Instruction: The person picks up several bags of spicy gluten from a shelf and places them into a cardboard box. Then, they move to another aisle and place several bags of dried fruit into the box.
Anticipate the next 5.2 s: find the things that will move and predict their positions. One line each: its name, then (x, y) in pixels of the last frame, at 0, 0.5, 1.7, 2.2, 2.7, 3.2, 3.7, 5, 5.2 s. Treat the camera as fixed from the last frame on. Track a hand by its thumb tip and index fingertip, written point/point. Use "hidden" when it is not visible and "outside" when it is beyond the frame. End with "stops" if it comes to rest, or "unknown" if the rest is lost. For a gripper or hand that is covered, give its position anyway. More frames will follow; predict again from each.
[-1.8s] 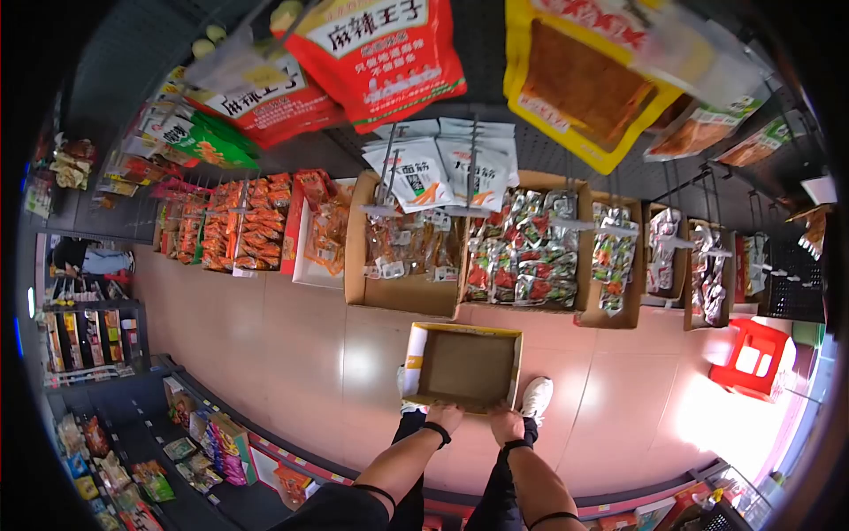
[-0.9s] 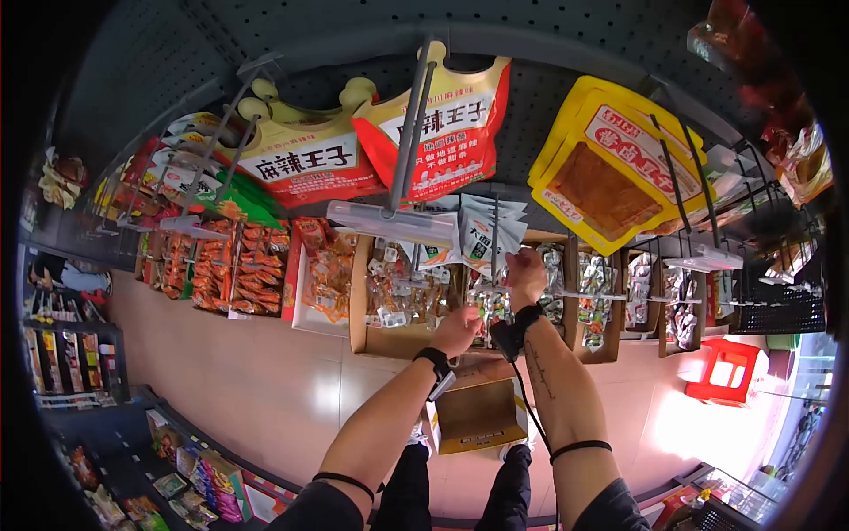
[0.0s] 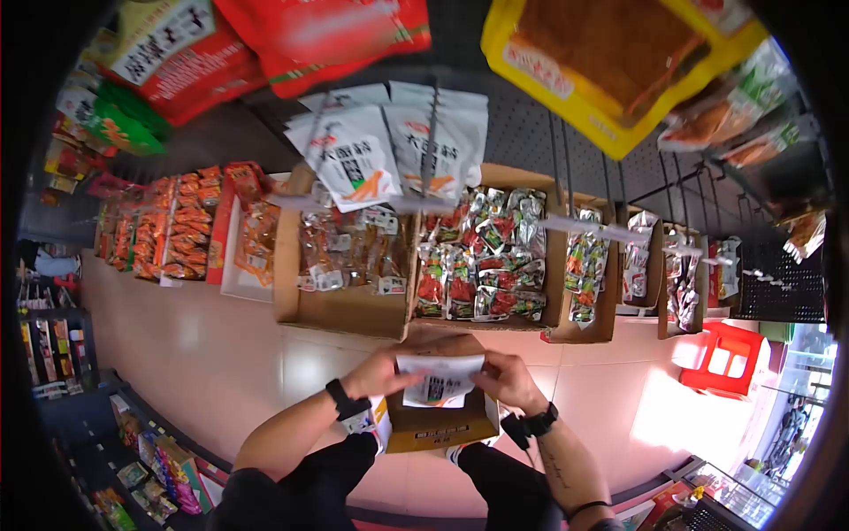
white spicy gluten bag: (438, 380) (453, 370) (449, 355) (454, 355) (454, 355) (454, 355) (454, 355) hidden hidden
white spicy gluten bag: (435, 157) (435, 157) (435, 157) (435, 157) (435, 157) (432, 156) (442, 209) (462, 352) (463, 352)
left hand: (422, 377)/(431, 366) (428, 384)/(436, 379) (418, 366)/(432, 354) (425, 250)/(422, 232) (459, 261)/(463, 252) (425, 214)/(410, 187) (399, 217)/(385, 191) (442, 360)/(437, 356) (449, 358)/(440, 357)
right hand: (473, 377)/(473, 368) (478, 379)/(473, 375) (475, 363)/(474, 360) (470, 346)/(473, 331) (525, 336)/(524, 319) (445, 213)/(469, 178) (480, 241)/(471, 234) (462, 322)/(459, 307) (457, 323)/(452, 304)

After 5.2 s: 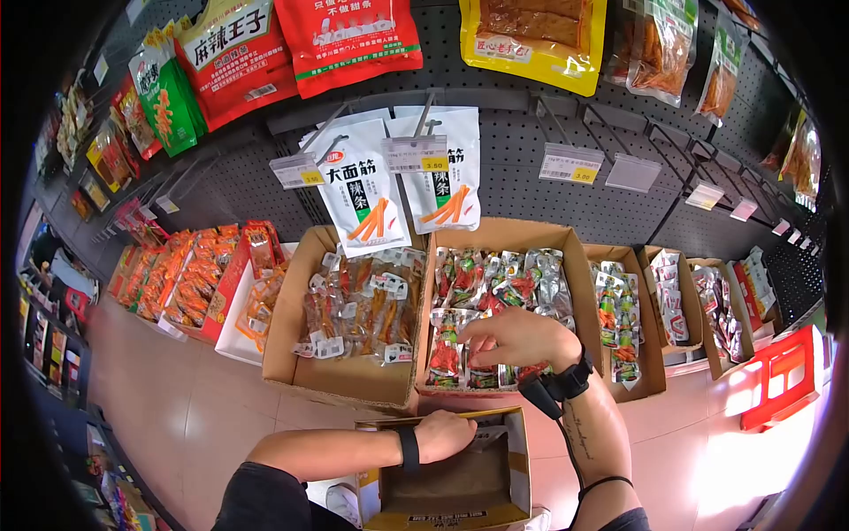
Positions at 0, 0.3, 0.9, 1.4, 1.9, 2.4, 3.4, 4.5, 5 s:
white spicy gluten bag: (488, 430) (458, 437) (458, 437) (458, 437) (458, 437) (458, 437) hidden hidden hidden
white spicy gluten bag: (442, 179) (442, 179) (442, 215) (420, 266) (456, 358) (452, 415) (429, 445) stops
white spicy gluten bag: hidden hidden hidden hidden (434, 179) (434, 179) (438, 174) (408, 249) (401, 367)
left hand: (470, 433)/(457, 434) (434, 252)/(423, 234) (411, 226)/(415, 209) (377, 256)/(391, 234) (424, 375)/(438, 363) (430, 407)/(421, 408) (432, 200)/(402, 188) (387, 267)/(404, 252) (433, 330)/(449, 322)
right hand: (474, 362)/(467, 343) (497, 324)/(487, 294) (498, 284)/(508, 243) (476, 280)/(474, 257) (480, 363)/(469, 329) (486, 415)/(475, 396) (479, 247)/(483, 221) (454, 311)/(452, 256) (479, 339)/(472, 319)

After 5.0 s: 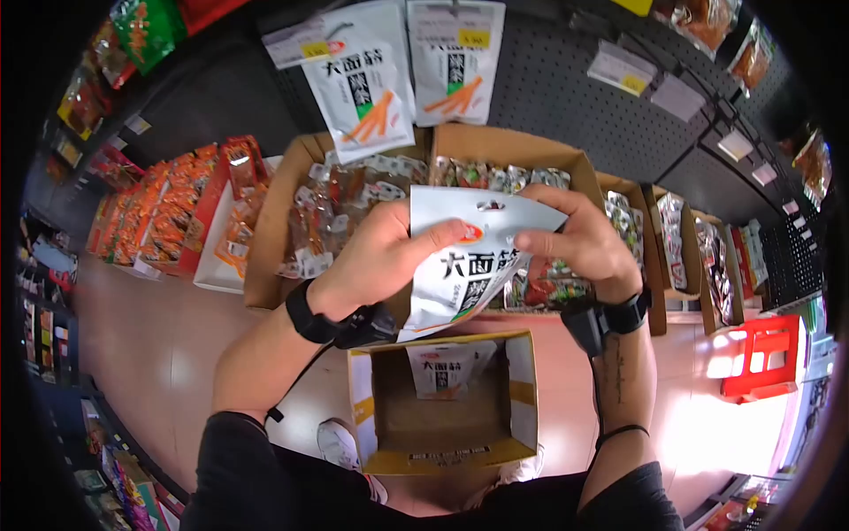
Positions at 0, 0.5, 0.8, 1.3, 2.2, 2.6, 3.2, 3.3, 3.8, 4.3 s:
white spicy gluten bag: (467, 259) (584, 335) (489, 361) (465, 397) (465, 397) (465, 397) (465, 397) hidden hidden hidden
white spicy gluten bag: (359, 85) (359, 85) (359, 85) (359, 85) (349, 123) (349, 188) (482, 369) (487, 380) (470, 396) (470, 396)
left hand: (462, 230)/(477, 224) (471, 351)/(480, 330) (453, 346)/(438, 338) (442, 279)/(419, 269) (306, 142)/(322, 124) (299, 160)/(321, 149) (474, 365)/(478, 360) (480, 372)/(477, 369) (344, 126)/(335, 120) (353, 117)/(350, 118)
right hand: (515, 245)/(503, 223) (546, 330)/(529, 314) (512, 336)/(508, 324) (493, 306)/(487, 293) (385, 165)/(394, 134) (399, 265)/(385, 197) (530, 270)/(501, 235) (519, 270)/(493, 233) (479, 247)/(471, 220) (442, 204)/(448, 157)

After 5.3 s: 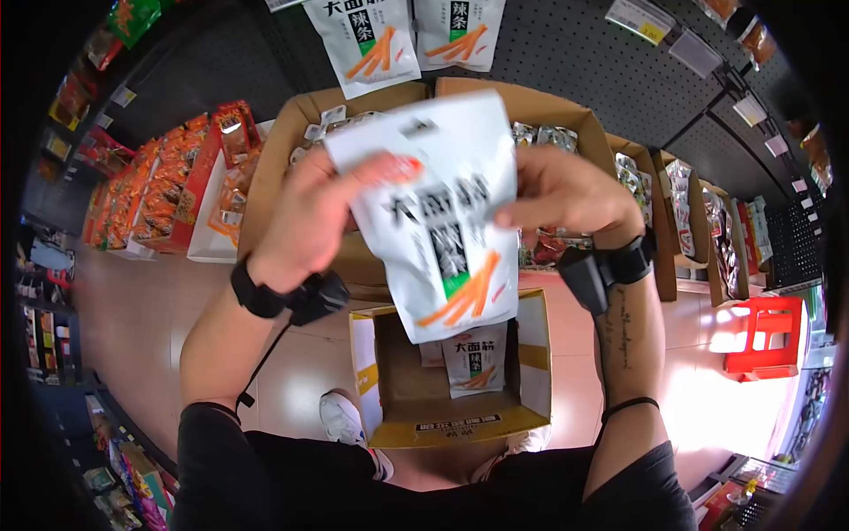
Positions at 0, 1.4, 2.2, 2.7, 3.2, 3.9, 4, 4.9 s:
white spicy gluten bag: (438, 219) (419, 361) stops
white spicy gluten bag: (366, 37) (365, 44) (348, 114) (456, 248) (469, 359) stops
white spicy gluten bag: hidden hidden (368, 26) (368, 26) (368, 26) (376, 22) (370, 23) (326, 79)
left hand: (385, 159)/(407, 145) (327, 78)/(331, 81) (282, 132)/(313, 126) (403, 234)/(420, 229) (379, 118)/(390, 113) (357, 53)/(358, 54) (347, 56)/(352, 58) (276, 125)/(299, 104)
right hand: (493, 220)/(474, 193) (428, 128)/(440, 95) (401, 166)/(395, 123) (482, 221)/(467, 184) (497, 202)/(487, 176) (429, 121)/(442, 98) (425, 120)/(444, 94) (378, 171)/(373, 125)

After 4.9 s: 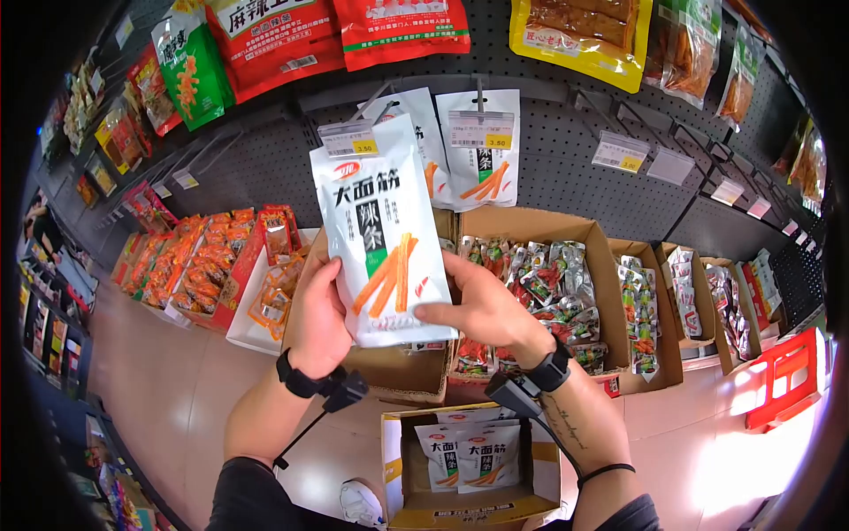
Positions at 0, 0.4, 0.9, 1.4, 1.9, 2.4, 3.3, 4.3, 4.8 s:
white spicy gluten bag: (381, 236) (460, 340) (498, 454) (498, 454) (498, 454) (498, 454) (498, 454) hidden hidden
white spicy gluten bag: (419, 139) (419, 139) (419, 139) (419, 139) (397, 178) (380, 231) (493, 368) (507, 456) (507, 456)
white spicy gluten bag: (482, 153) (482, 153) (482, 153) (482, 153) (482, 153) (482, 153) (482, 153) (477, 171) (482, 244)
left hand: (337, 260)/(353, 243) (414, 315)/(433, 301) (452, 319)/(461, 302) (399, 192)/(367, 183) (368, 212)/(376, 205) (347, 265)/(367, 248) (466, 390)/(477, 387) (466, 182)/(471, 175) (430, 240)/(441, 241)
right hand: (418, 310)/(413, 269) (498, 364)/(487, 349) (530, 336)/(519, 308) (475, 267)/(473, 250) (457, 252)/(464, 229) (430, 302)/(432, 266) (540, 276)/(527, 254) (541, 244)/(546, 221) (538, 246)/(530, 248)

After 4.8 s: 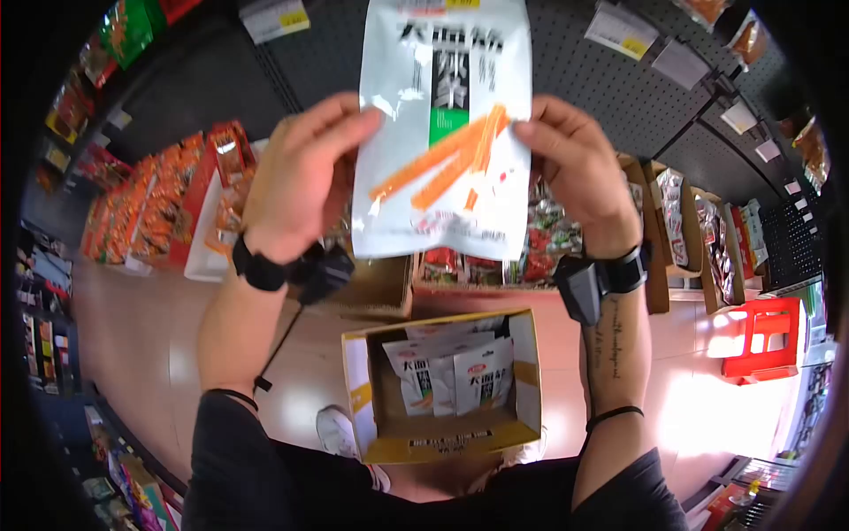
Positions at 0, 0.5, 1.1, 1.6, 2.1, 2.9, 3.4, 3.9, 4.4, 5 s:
white spicy gluten bag: (483, 376) (483, 376) (483, 376) (483, 376) (483, 376) (483, 376) (483, 376) (483, 376) (483, 375) (474, 316)
white spicy gluten bag: (444, 126) (455, 250) (485, 369) (438, 258) (406, 126) (371, 88) (377, 85) (433, 43) (422, 47) (422, 47)
left hand: (371, 114)/(388, 116) (414, 276)/(431, 277) (460, 377)/(461, 345) (424, 196)/(440, 172) (410, 59)/(391, 27) (389, 4)/outside outside (421, 7)/outside (470, 366)/(463, 352) (461, 291)/(472, 269)
right hand: (516, 122)/(506, 126) (526, 300)/(508, 282) (493, 246)/(476, 217) (594, 213)/(479, 171) (460, 137)/(469, 142) (479, 91)/(478, 88) (483, 92)/(485, 86) (502, 126)/(502, 110) (477, 152)/(473, 147) (483, 164)/(465, 169)

